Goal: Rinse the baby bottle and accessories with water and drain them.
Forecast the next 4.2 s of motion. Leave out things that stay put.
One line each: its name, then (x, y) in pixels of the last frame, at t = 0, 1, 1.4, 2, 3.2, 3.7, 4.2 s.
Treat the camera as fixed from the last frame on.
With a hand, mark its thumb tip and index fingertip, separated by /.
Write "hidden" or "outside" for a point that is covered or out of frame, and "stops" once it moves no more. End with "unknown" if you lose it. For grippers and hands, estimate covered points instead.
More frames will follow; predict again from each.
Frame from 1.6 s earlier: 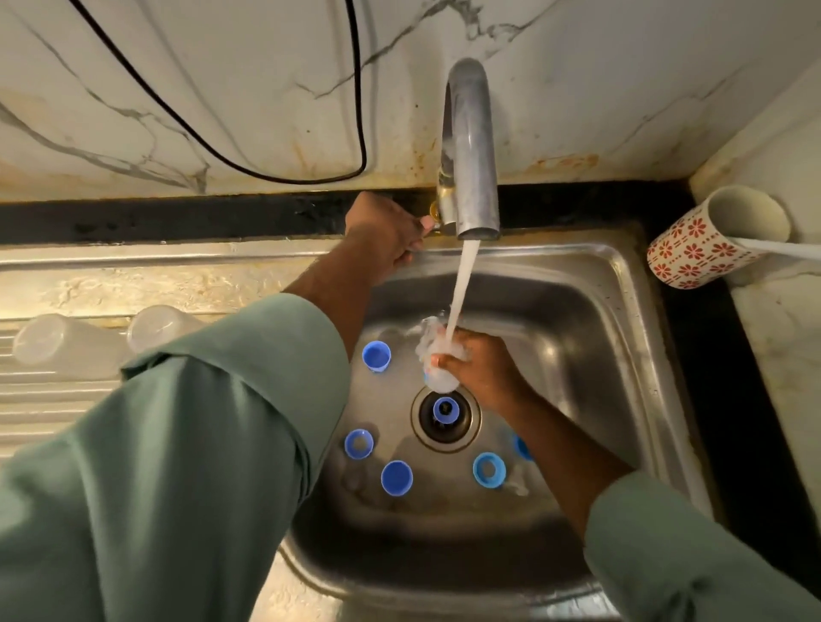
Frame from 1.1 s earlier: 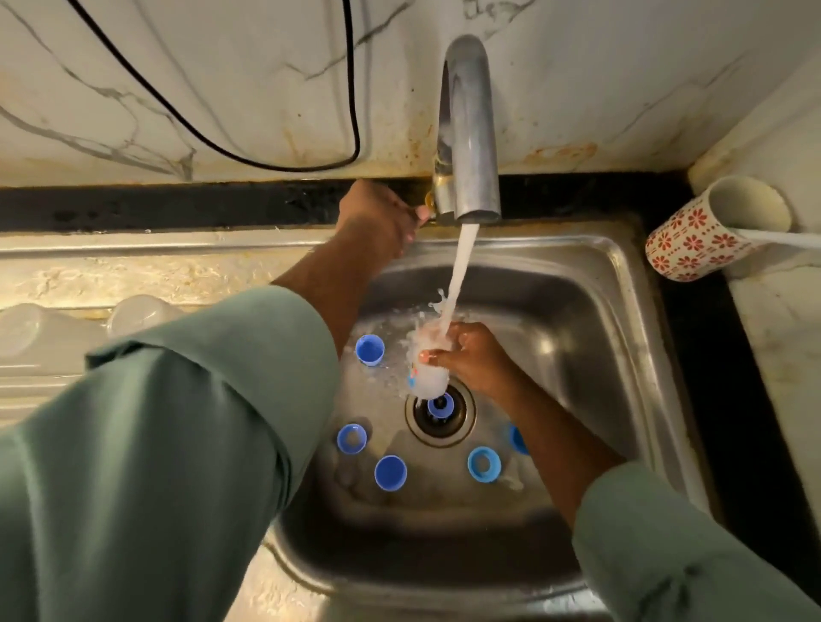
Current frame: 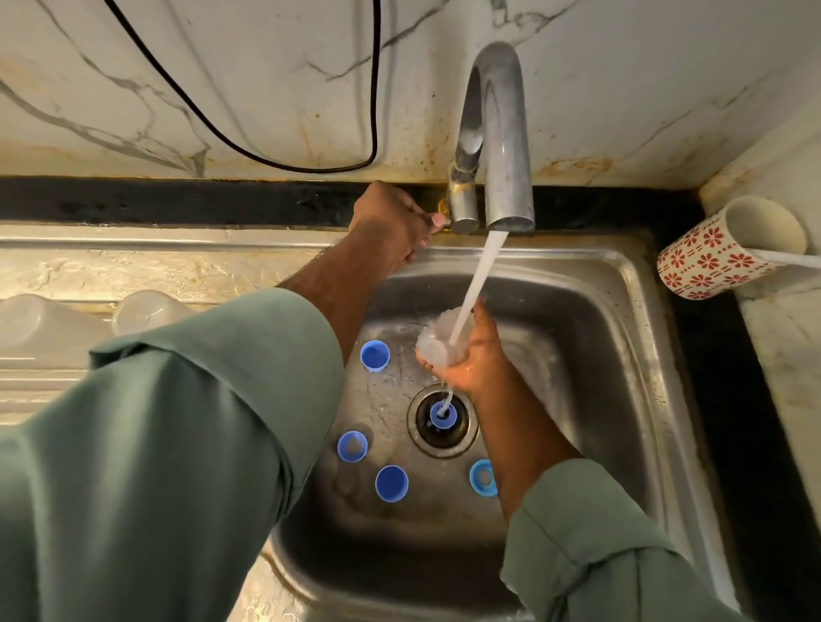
clear baby bottle with colourful print: (444, 339) (429, 357) (434, 359) (448, 359) (437, 351) (461, 349) (457, 387)
chrome tap handle: (439, 224) (437, 223) (438, 224) (439, 223) (441, 226) (468, 200) (463, 213)
left hand: (438, 228)/(427, 223) (442, 224)/(429, 223) (443, 224)/(431, 222) (437, 224)/(425, 223) (444, 222)/(433, 234) (470, 211)/(458, 204) (285, 426)/(312, 393)
right hand: (468, 302)/(442, 322) (407, 384)/(431, 352) (412, 370)/(431, 338) (433, 381)/(443, 336) (430, 325)/(431, 342) (460, 365)/(458, 323) (447, 385)/(444, 348)

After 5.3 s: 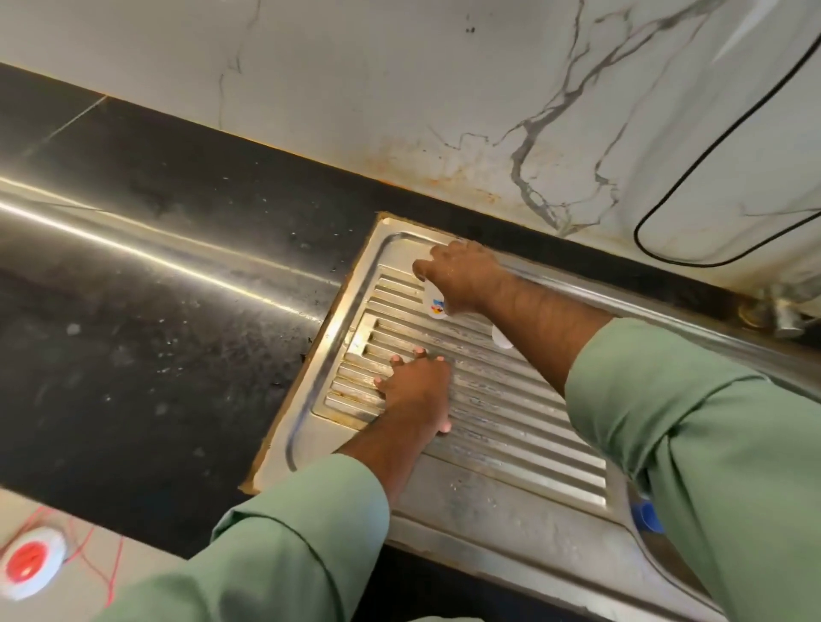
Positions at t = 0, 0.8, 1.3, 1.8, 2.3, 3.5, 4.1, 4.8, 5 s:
periwinkle blue bottle screw ring: (661, 476) (661, 476) (661, 476) (666, 479) (639, 481) (697, 419) (698, 414) (722, 428) (732, 423)
chrome tap handle: (786, 317) (786, 317) (786, 317) (786, 317) (786, 317) (755, 324) stops
left hand: (440, 425)/(437, 366) (506, 437)/(496, 406) (682, 495)/(673, 469) (641, 483)/(633, 476) (685, 434)/(676, 437) (762, 318)/(775, 320) (767, 323)/(770, 323) stops
right hand: (448, 305)/(419, 267) (593, 332)/(593, 256) (786, 479)/(770, 455) (721, 492)/(700, 482) (670, 490)/(664, 467) (714, 392)/(713, 401) (717, 386)/(708, 407) (717, 434)/(723, 411) (720, 434)/(730, 410)

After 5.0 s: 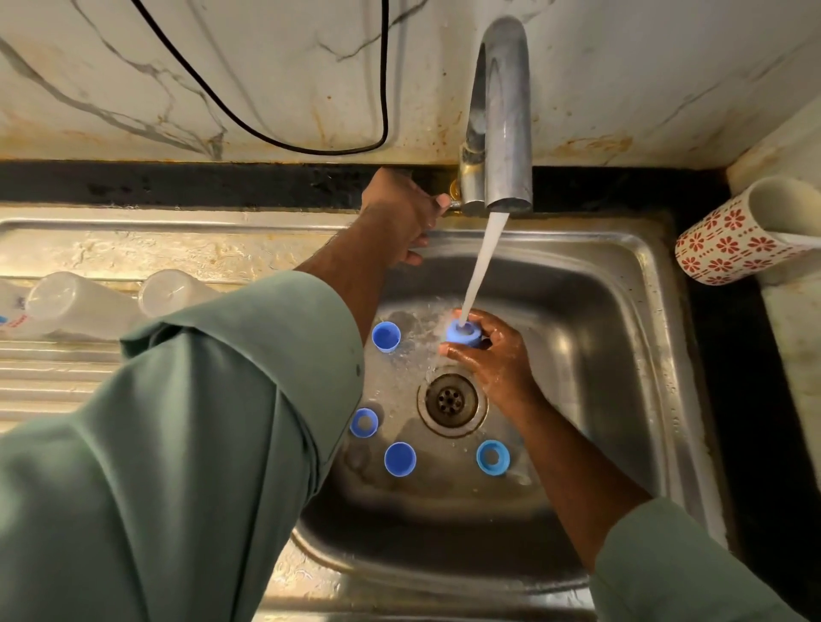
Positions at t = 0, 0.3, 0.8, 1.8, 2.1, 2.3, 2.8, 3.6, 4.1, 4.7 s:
periwinkle blue bottle screw ring: (463, 333) (447, 329) (469, 317) (486, 406) (277, 377) (210, 385) (192, 378) (202, 378) stops
turquoise bottle screw ring: (493, 457) (493, 457) (493, 457) (493, 457) (493, 457) (493, 457) (493, 457) (492, 456) (492, 456) (467, 385)
chrome tap handle: (449, 205) (451, 206) (450, 205) (473, 196) stops
left hand: (443, 204)/(432, 206) (439, 197)/(431, 202) (438, 204)/(432, 214) (346, 360)/(368, 332) (186, 453)/(183, 398) (179, 464)/(172, 401) (168, 458)/(173, 422) (300, 424)/(300, 422) (406, 444)/(406, 437) (453, 231)/(436, 208)
right hand: (437, 355)/(449, 322) (438, 316)/(446, 313) (475, 300)/(452, 313) (452, 371)/(461, 357) (267, 415)/(258, 359) (205, 415)/(196, 369) (172, 405)/(201, 343) (231, 363)/(253, 279) (498, 468)/(485, 444) (449, 401)/(458, 368)

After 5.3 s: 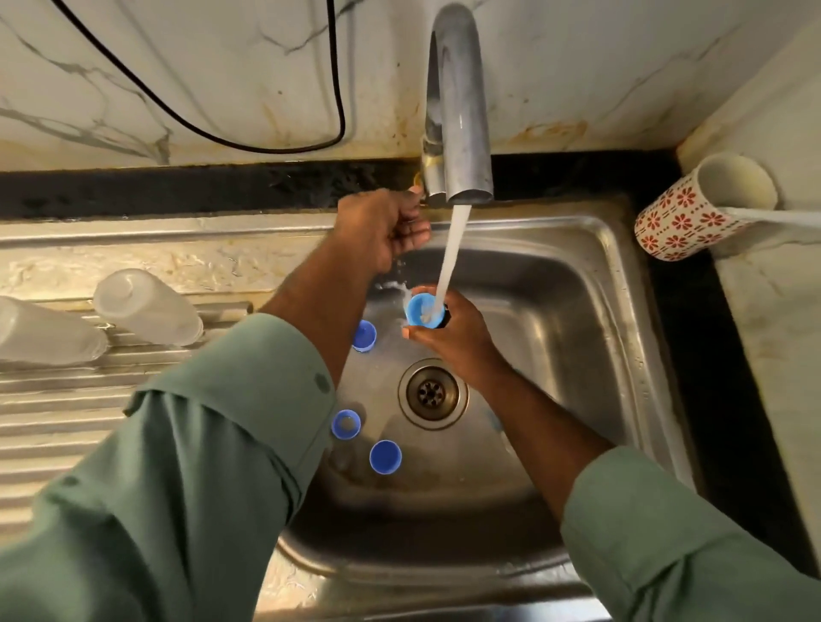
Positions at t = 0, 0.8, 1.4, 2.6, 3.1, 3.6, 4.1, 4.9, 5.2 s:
turquoise bottle screw ring: (425, 310) (425, 320) (424, 330) (423, 327) (426, 329) (429, 328) (433, 330) (444, 323) (295, 410)
chrome tap handle: (422, 199) (419, 198) (416, 199) (415, 199) (416, 199) (415, 198) (416, 197) (437, 189) (437, 189)
left hand: (402, 206)/(413, 207) (407, 199)/(405, 207) (413, 200)/(404, 206) (413, 198)/(405, 209) (420, 196)/(406, 208) (423, 195)/(406, 208) (420, 196)/(404, 211) (353, 331)/(367, 305) (143, 528)/(156, 497)
right hand: (402, 330)/(415, 294) (427, 297)/(418, 307) (406, 313)/(412, 313) (411, 303)/(412, 305) (423, 315)/(413, 309) (431, 303)/(421, 315) (425, 317)/(421, 305) (436, 354)/(442, 322) (287, 437)/(278, 390)

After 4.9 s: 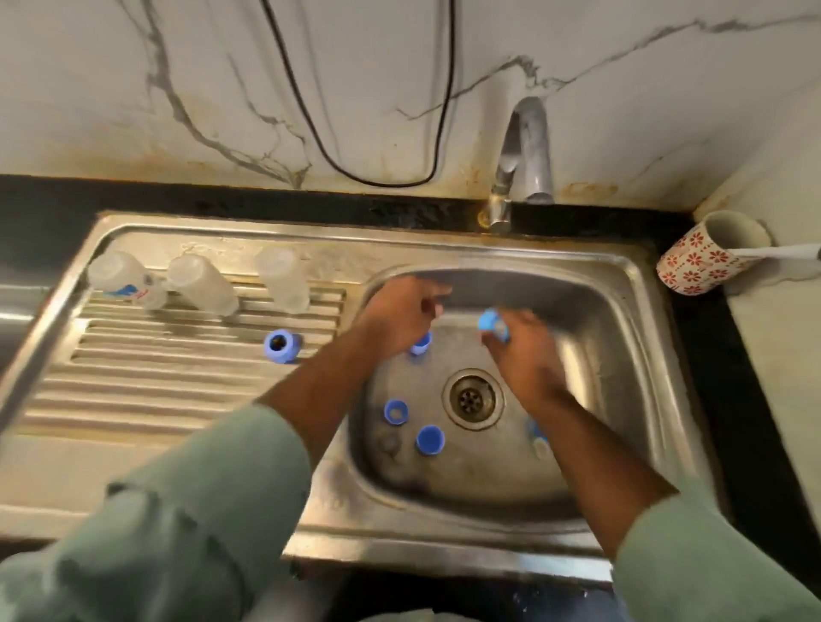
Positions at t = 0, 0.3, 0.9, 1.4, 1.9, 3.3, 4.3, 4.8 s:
turquoise bottle screw ring: (493, 324) (375, 366) (267, 397) (269, 395) (269, 395) hidden hidden hidden
periwinkle blue bottle screw ring: (396, 412) (396, 412) (396, 412) (396, 412) hidden (479, 323) (485, 340) (475, 344)
chrome tap handle: (499, 219) (499, 219) (499, 219) (499, 219) (499, 219) (479, 225) stops
left hand: (430, 308)/(439, 294) (256, 433)/(267, 413) (232, 443)/(239, 422) (366, 425)/(373, 415) (393, 366)/(399, 359) (472, 228)/(473, 226) (475, 223)/(465, 220) (477, 222)/(471, 226)
right hand: (485, 345)/(491, 322) (370, 382)/(367, 346) (255, 414)/(267, 381) (408, 420)/(405, 401) (393, 402)/(394, 406) (478, 310)/(469, 315) (466, 350)/(474, 336) (457, 335)/(456, 325)

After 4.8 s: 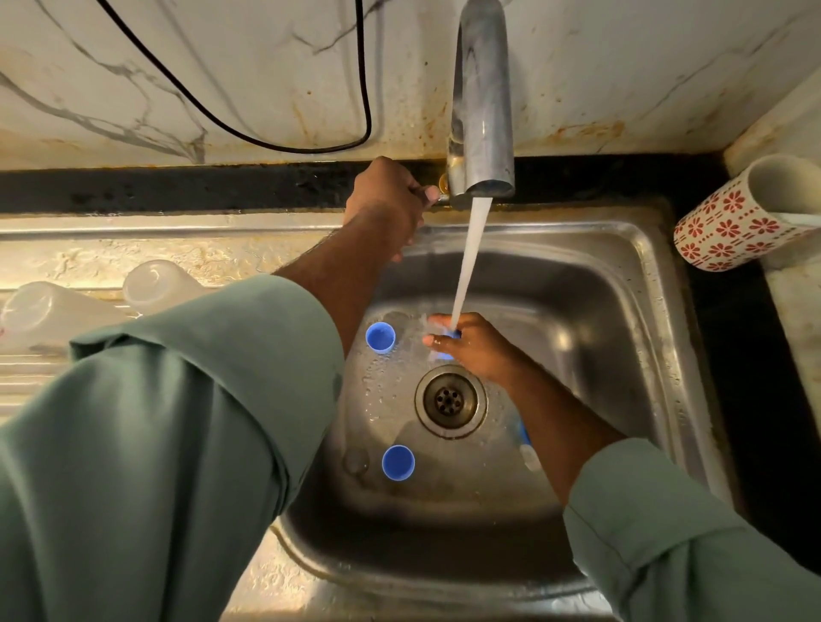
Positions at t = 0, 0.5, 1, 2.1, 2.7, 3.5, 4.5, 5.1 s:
turquoise bottle screw ring: hidden hidden hidden hidden (204, 440) (192, 423) (182, 424) hidden
periwinkle blue bottle screw ring: (448, 345) (451, 332) (448, 335) (463, 326) (225, 410) (181, 484) (181, 484) hidden
clear silicone bottle nipple: (530, 458) (530, 458) (530, 458) (530, 458) (530, 458) (530, 458) hidden (462, 358)
chrome tap handle: (437, 197) (438, 196) (436, 196) (461, 189) (461, 189) (461, 189) (461, 189) (464, 181)
left hand: (432, 197)/(421, 205) (432, 193)/(426, 201) (432, 195)/(424, 200) (394, 288)/(419, 271) (178, 490)/(165, 421) (123, 448)/(154, 424) (460, 438)/(458, 429) (489, 165)/(452, 153)
right hand: (423, 339)/(423, 322) (462, 288)/(441, 320) (441, 291)/(434, 315) (451, 351)/(449, 330) (208, 441)/(211, 393) (185, 515)/(200, 487) (530, 463)/(527, 468) (465, 376)/(468, 364)

